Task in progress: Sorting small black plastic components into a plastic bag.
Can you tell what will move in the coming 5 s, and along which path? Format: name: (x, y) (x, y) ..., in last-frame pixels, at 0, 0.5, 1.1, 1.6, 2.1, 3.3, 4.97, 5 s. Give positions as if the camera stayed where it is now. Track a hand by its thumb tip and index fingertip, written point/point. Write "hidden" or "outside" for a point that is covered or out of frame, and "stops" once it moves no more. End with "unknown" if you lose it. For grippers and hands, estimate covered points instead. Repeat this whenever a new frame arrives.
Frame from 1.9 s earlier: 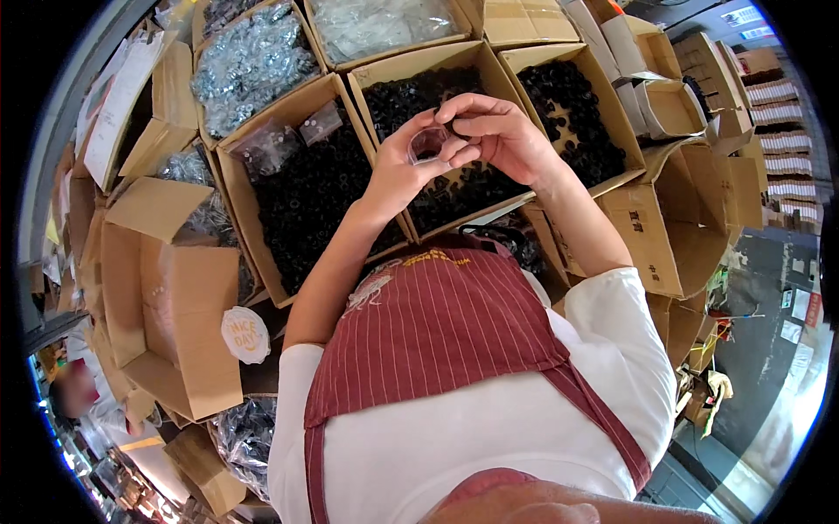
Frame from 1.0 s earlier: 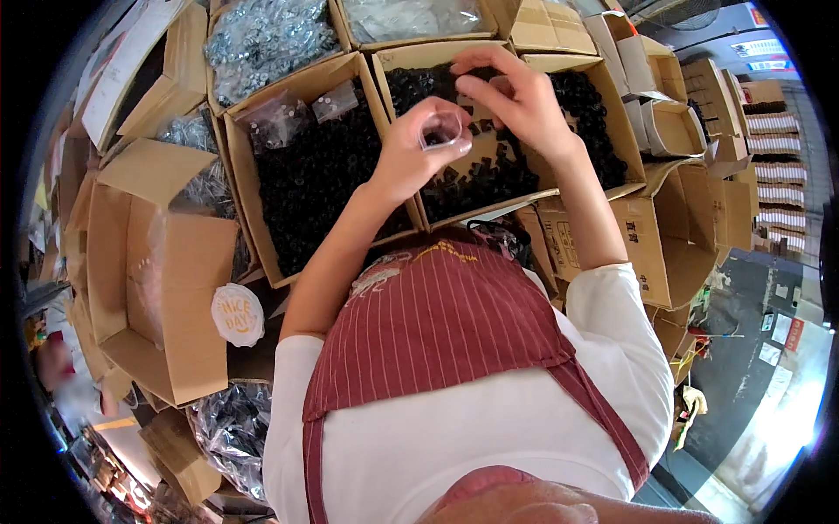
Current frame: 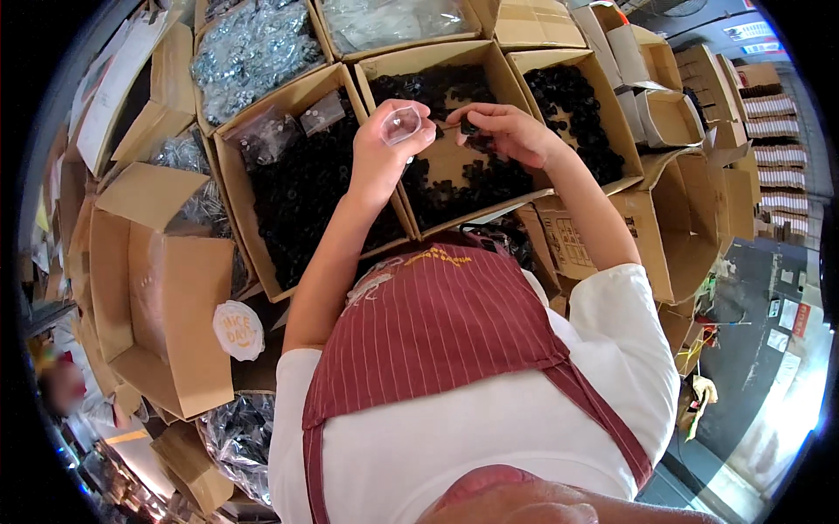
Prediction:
small clear zip bag with parts: (401, 126) (427, 144) (402, 146) (407, 143) (407, 144) (431, 106) (445, 115) (444, 115)
few small black plastic components: (469, 127) (450, 132) hidden hidden hidden hidden hidden hidden
left hand: (434, 131)/(427, 111) (456, 158)/(452, 122) (382, 116)/(404, 86) (378, 102)/(409, 84) (371, 100)/(408, 83) (430, 130)/(433, 91) (424, 127)/(408, 98) (423, 127)/(408, 97)
right hand: (470, 115)/(452, 121) (451, 137)/(429, 115) (433, 174)/(417, 156) (444, 169)/(425, 151) (443, 178)/(421, 148) (457, 130)/(444, 124) (466, 121)/(448, 113) (466, 120)/(447, 112)

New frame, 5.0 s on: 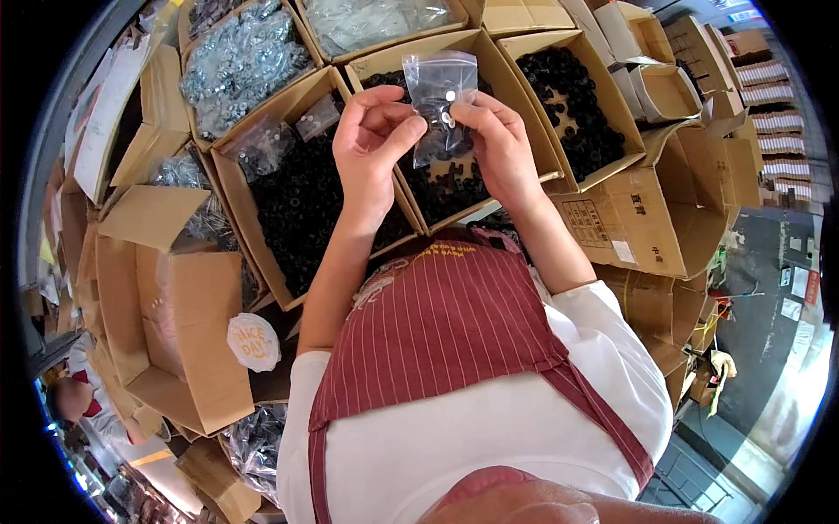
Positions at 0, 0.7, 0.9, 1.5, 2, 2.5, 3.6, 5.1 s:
small clear zip bag with parts: (439, 107) (439, 101) (446, 99) (449, 97) (457, 94) (443, 91) (456, 99) (432, 129)
left hand: (419, 121)/(400, 93) (416, 119)/(399, 92) (426, 124)/(413, 91) (419, 121)/(408, 87) (448, 143)/(432, 100) (432, 134)/(418, 93) (430, 129)/(425, 109) (441, 137)/(430, 118)
right hand: (462, 110)/(442, 104) (449, 113)/(437, 102) (452, 113)/(440, 104) (466, 101)/(450, 101) (471, 102)/(458, 99) (483, 102)/(462, 94) (454, 127)/(448, 114) (445, 153)/(442, 128)

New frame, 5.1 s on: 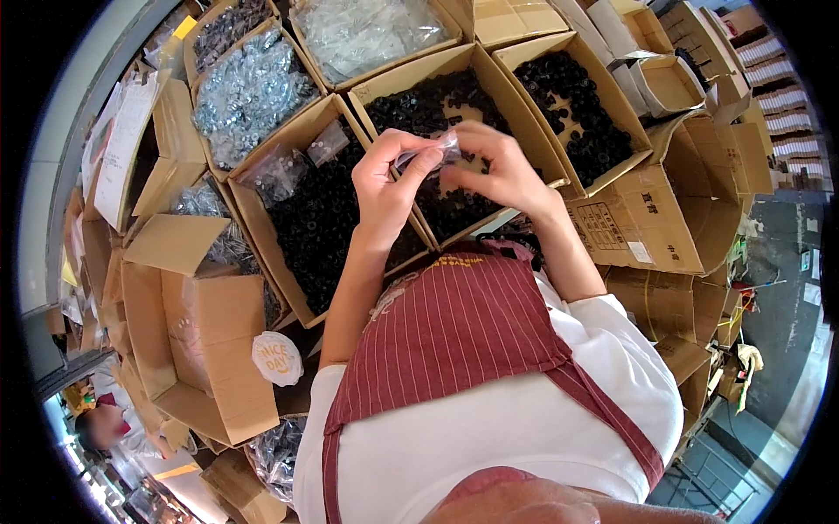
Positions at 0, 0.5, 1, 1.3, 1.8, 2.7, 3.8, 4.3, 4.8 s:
small clear zip bag with parts: (433, 149) (421, 164) (425, 157) (427, 159) (433, 163) (428, 156) (439, 167) stops
handful of black plastic rings: hidden hidden hidden hidden hidden (587, 106) (483, 153) (465, 142) (459, 141)
left hand: (442, 157)/(430, 139) (448, 157)/(432, 142) (452, 169)/(433, 140) (462, 166)/(451, 151) (462, 167)/(454, 156) (457, 158)/(447, 151) (469, 165)/(461, 141) (468, 167)/(458, 144) (467, 164)/(458, 136)
right hand: (448, 171)/(443, 147) (469, 176)/(440, 164) (476, 195)/(443, 183) (539, 87)/(545, 73) (531, 123)/(540, 108) (587, 86)/(577, 97) (445, 142)/(433, 150) (443, 108)/(427, 132) (429, 132)/(419, 137)

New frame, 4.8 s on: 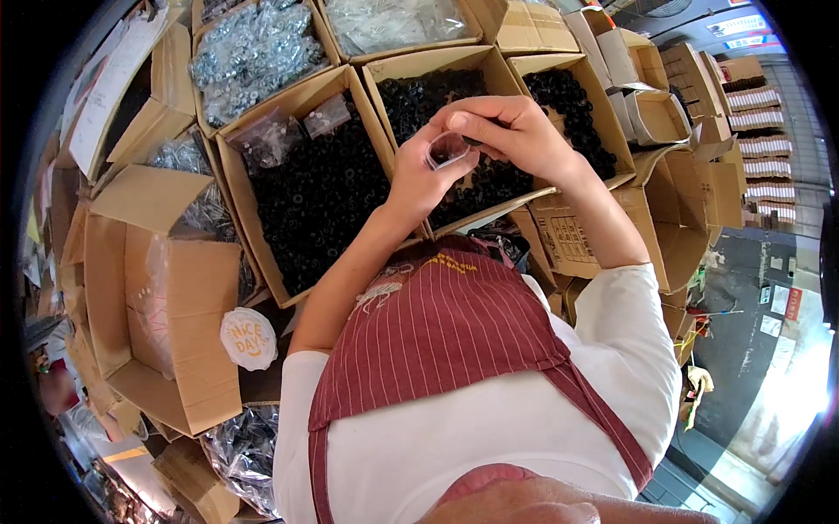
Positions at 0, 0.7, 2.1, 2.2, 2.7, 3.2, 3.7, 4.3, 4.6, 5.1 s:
small clear zip bag with parts: (447, 151) (452, 150) (461, 164) (460, 166) (482, 186) (571, 238) hidden hidden hidden hidden
small clear zip bag with parts: (326, 117) (326, 117) (326, 117) (326, 117) (326, 117) (321, 101) (300, 113) (471, 136) (452, 131) (414, 110)
left hand: (475, 158)/(471, 130) (481, 162)/(476, 145) (447, 136)/(449, 133) (453, 142)/(455, 141) (465, 158)/(464, 155) (320, 108)/(308, 89) (294, 96)/(291, 87) (475, 132)/(460, 118) (466, 138)/(459, 106) (444, 122)/(429, 108)
right hand: (458, 118)/(441, 122) (470, 85)/(439, 104) (486, 147)/(490, 131) (476, 150)/(480, 133) (514, 192)/(524, 188) (603, 219)/(591, 220) (595, 214)/(600, 203) (517, 142)/(503, 122) (486, 145)/(462, 137) (483, 99)/(470, 85)

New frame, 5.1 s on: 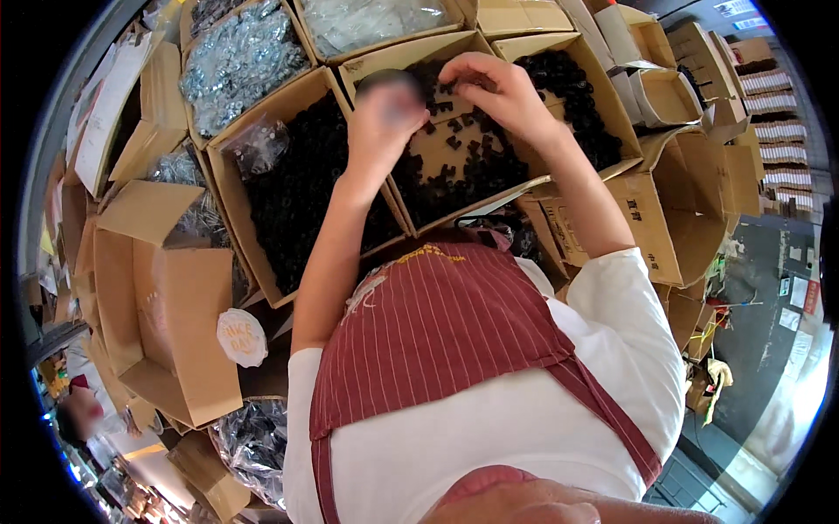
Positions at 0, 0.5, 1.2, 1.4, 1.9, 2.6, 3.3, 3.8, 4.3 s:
small clear zip bag with parts: (395, 105) (387, 119) (388, 122) (389, 121) (402, 127) (376, 119) stops
handful of small black plastic components: hidden hidden (487, 139) (492, 138) (498, 125) hidden hidden hidden hidden
left hand: (425, 114)/(409, 101) (374, 85)/(412, 75) (373, 80)/(415, 75) (379, 82)/(415, 75) (396, 90)/(422, 79) (357, 81)/(389, 65) (354, 77)/(400, 66) (354, 77)/(394, 68) (353, 77)/(392, 71)
right hand: (462, 87)/(448, 73) (463, 202)/(457, 167) (491, 98)/(462, 125) (489, 108)/(463, 121) (493, 88)/(466, 110) (444, 176)/(425, 142) (445, 178)/(420, 135) (447, 175)/(410, 140) (447, 180)/(408, 146)

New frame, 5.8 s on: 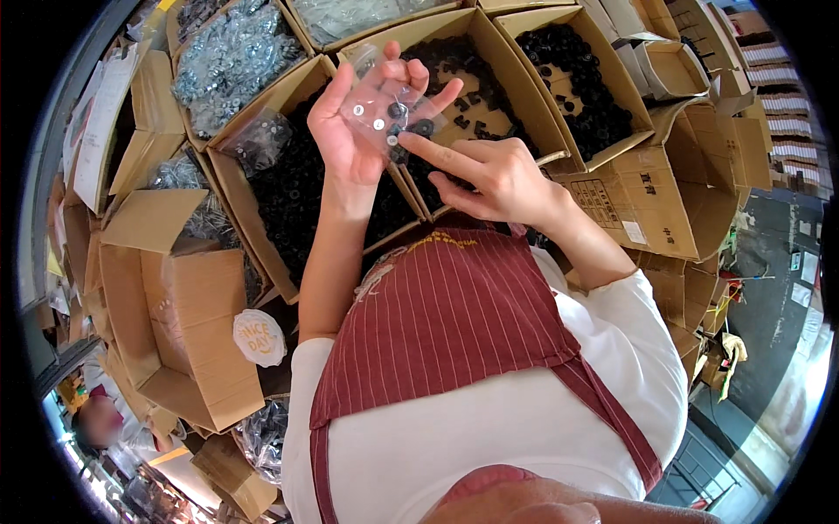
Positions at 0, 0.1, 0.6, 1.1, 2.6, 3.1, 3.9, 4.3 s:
small clear zip bag with parts: (385, 107) (385, 108) (386, 107) (424, 100) (457, 122) (464, 125) stops
handful of small black plastic components: hidden hidden hidden (501, 116) (496, 109) (495, 115) (494, 91) (461, 91)
left hand: (345, 64)/(393, 48) (343, 64)/(392, 49) (346, 63)/(393, 49) (450, 108)/(444, 80) (476, 134)/(477, 103) (485, 135)/(486, 92) (490, 141)/(490, 116) (486, 131)/(482, 104)
right hand: (446, 176)/(412, 140) (445, 176)/(409, 139) (441, 188)/(409, 163) (511, 71)/(468, 89) (475, 114)/(452, 86) (476, 113)/(436, 78) (459, 56)/(428, 53) (458, 68)/(413, 52)

